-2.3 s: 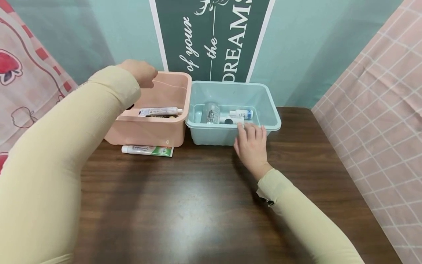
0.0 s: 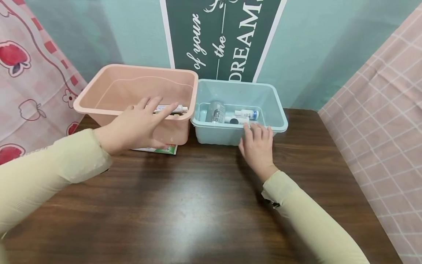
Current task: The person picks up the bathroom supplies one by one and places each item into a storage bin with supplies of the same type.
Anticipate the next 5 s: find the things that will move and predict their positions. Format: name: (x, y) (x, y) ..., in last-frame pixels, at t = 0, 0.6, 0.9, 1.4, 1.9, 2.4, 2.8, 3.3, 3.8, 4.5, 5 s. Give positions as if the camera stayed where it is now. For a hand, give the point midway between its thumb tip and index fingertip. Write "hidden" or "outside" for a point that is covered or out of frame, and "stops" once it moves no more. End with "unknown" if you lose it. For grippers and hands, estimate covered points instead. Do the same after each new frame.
green and white toothpaste tube: (152, 150) (152, 150) (152, 150) (152, 150) (152, 150) (152, 147) (152, 153) (152, 153) (151, 148) (145, 137) (143, 133)
left hand: (177, 128) (171, 151) (169, 158) (165, 158) (163, 158) (161, 159) (160, 159) (152, 155) (149, 150) (141, 139) (138, 134)

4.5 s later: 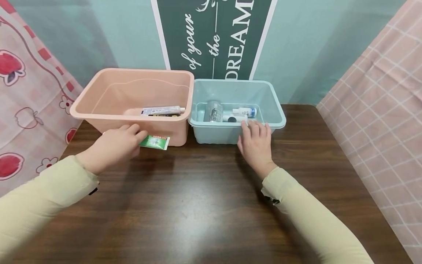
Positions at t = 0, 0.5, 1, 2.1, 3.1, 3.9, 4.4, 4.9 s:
green and white toothpaste tube: (139, 140) (135, 136) (137, 130) (134, 111) (137, 100) (141, 91) (150, 92) (154, 91)
left hand: (139, 142) (135, 137) (138, 129) (132, 115) (133, 104) (140, 94) (148, 93) (156, 92)

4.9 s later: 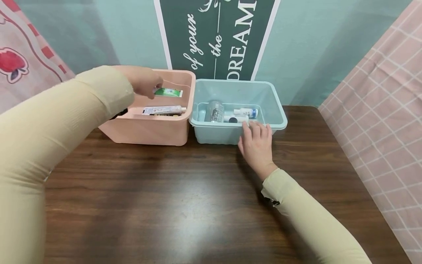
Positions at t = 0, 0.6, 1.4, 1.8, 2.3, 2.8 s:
left hand: (157, 92) (162, 88) (166, 76) (162, 81) (155, 92) (150, 100)

